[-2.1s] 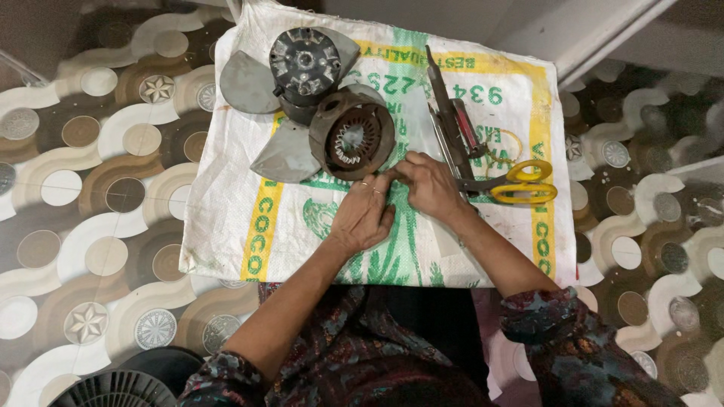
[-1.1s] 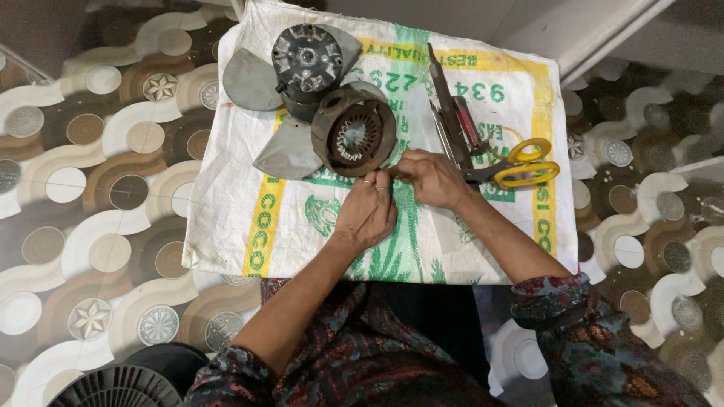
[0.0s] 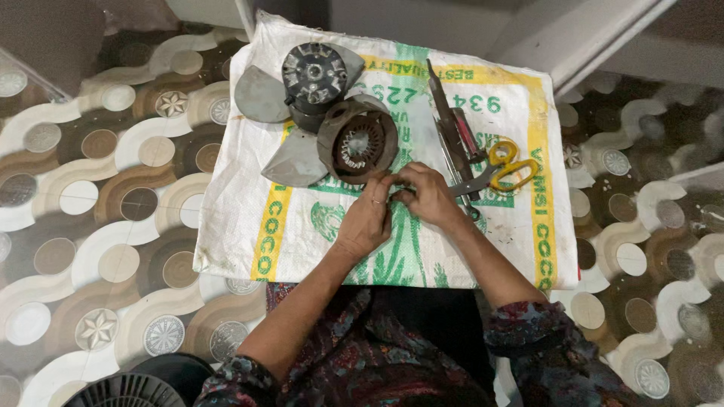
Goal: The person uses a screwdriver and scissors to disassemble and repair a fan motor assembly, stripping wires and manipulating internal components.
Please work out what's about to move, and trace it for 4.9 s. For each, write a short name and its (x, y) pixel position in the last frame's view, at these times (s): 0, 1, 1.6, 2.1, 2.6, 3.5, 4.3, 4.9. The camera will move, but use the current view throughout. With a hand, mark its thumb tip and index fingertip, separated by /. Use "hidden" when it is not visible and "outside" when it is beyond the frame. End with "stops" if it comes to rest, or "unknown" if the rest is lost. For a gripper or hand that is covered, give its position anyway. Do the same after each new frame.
left hand: (385, 208)/(395, 173) (392, 186)/(392, 184) (396, 183)/(396, 185) (396, 193)/(394, 188) (396, 188)/(398, 185) (395, 169)/(399, 167) (388, 165)/(392, 169) (392, 172)/(395, 168)
right hand: (399, 198)/(396, 181) (402, 186)/(399, 183) (404, 204)/(399, 189) (414, 199)/(407, 190) (411, 190)/(408, 188) (404, 176)/(409, 178) (397, 181)/(396, 177) (399, 181)/(401, 176)

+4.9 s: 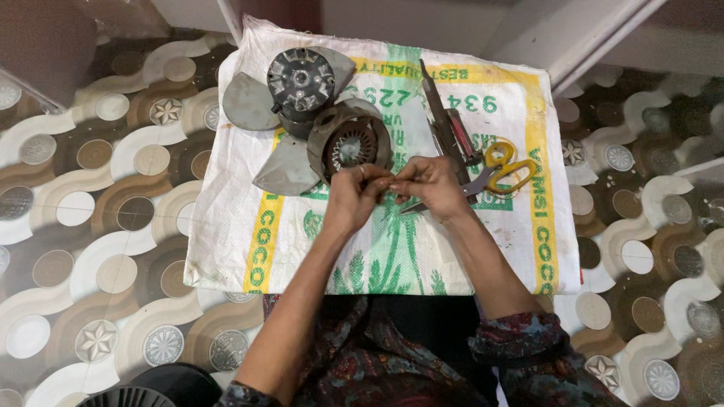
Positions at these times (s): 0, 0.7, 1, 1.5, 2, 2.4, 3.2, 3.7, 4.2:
round brown motor stator housing: (350, 145) (361, 161) (360, 158) (361, 163) (363, 163) (364, 163) (365, 163) (369, 162) (376, 156)
left hand: (388, 178)/(391, 173) (383, 127)/(398, 109) (383, 124)/(385, 85) (386, 130)/(386, 114) (392, 129)/(391, 117) (391, 128)/(390, 115) (392, 125)/(392, 114) (396, 136)/(376, 120) (414, 136)/(392, 116)
right hand: (396, 186)/(397, 181) (385, 176)/(381, 171) (374, 181)/(377, 175) (387, 179)/(379, 169) (380, 177)/(379, 173) (378, 177)/(373, 171) (383, 187)/(378, 179) (382, 179)/(377, 173) (393, 181)/(387, 175)

